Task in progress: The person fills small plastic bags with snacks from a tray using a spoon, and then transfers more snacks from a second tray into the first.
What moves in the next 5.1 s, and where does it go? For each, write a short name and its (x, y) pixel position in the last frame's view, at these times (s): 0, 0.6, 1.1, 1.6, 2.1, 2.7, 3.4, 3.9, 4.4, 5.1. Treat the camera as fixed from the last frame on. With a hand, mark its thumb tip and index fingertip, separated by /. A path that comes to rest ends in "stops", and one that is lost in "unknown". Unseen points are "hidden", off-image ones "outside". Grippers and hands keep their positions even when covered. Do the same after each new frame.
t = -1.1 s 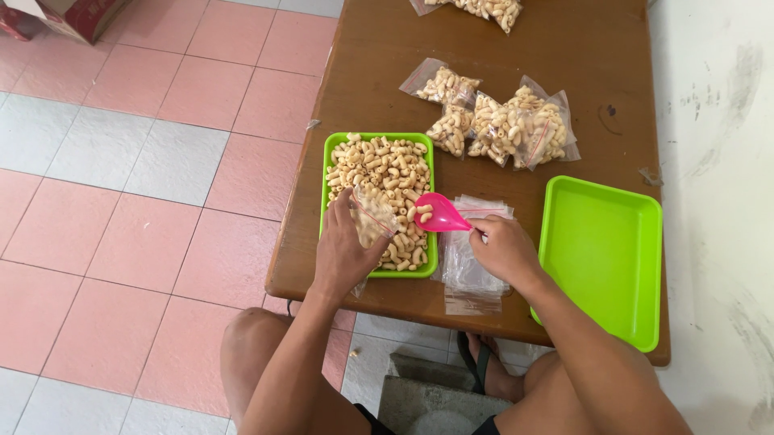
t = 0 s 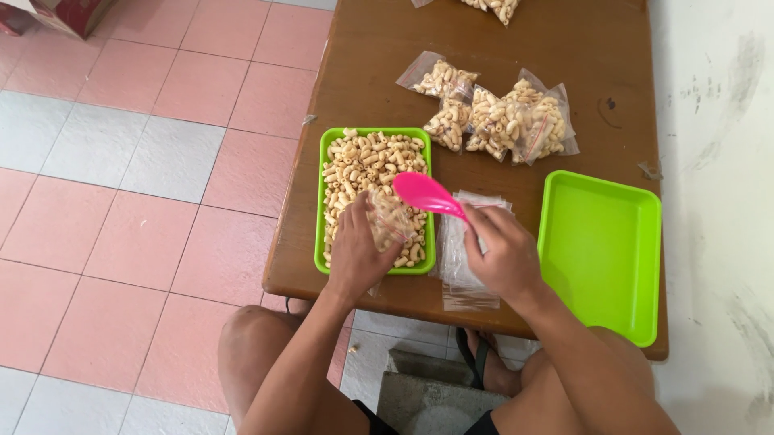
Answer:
pink plastic spoon: (433, 197) (441, 203) (429, 219) (440, 205) (426, 197) (439, 246) (429, 242) (430, 240) (432, 223) (429, 221)
small clear zip bag with snacks: (387, 222) (369, 215) (367, 215) (375, 220) (386, 224) (351, 212) (355, 213) stops
left hand: (401, 244)/(366, 194) (389, 234)/(344, 185) (386, 232)/(342, 185) (390, 244)/(353, 193) (403, 245)/(367, 196) (371, 225)/(325, 183) (374, 226)/(330, 186) (374, 229)/(330, 186) stops
right hand: (467, 225)/(457, 208) (467, 223)/(463, 211) (454, 236)/(446, 230) (471, 227)/(459, 215) (459, 222)/(452, 208) (468, 250)/(473, 259) (455, 246)/(452, 248) (459, 243)/(452, 244) (459, 237)/(453, 235) (455, 233)/(447, 229)

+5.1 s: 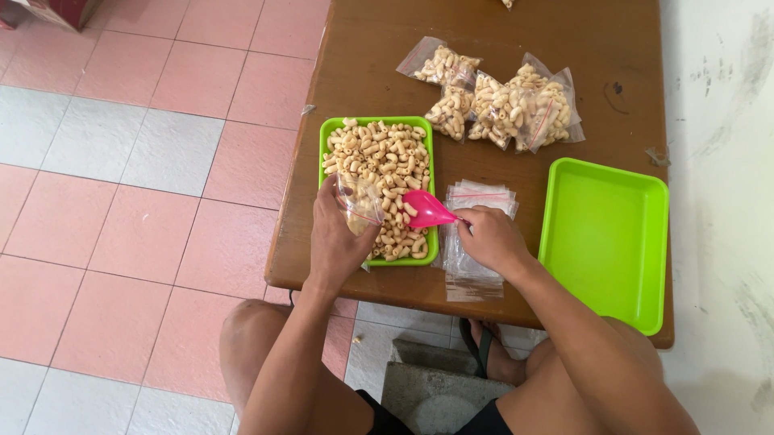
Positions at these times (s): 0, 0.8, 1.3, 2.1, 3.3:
pink plastic spoon: (432, 211) (437, 188) (428, 187) (434, 196) (429, 197)
small clear zip bag with snacks: (359, 204) (379, 213) (384, 211) (346, 213) (352, 213)
left hand: (378, 224)/(333, 178) (391, 238)/(359, 186) (404, 233)/(364, 185) (377, 214)/(320, 176) (381, 214)/(326, 176)
right hand: (458, 223)/(450, 219) (468, 210)/(460, 198) (467, 212)/(458, 197) (463, 217)/(455, 205) (453, 222)/(443, 206)

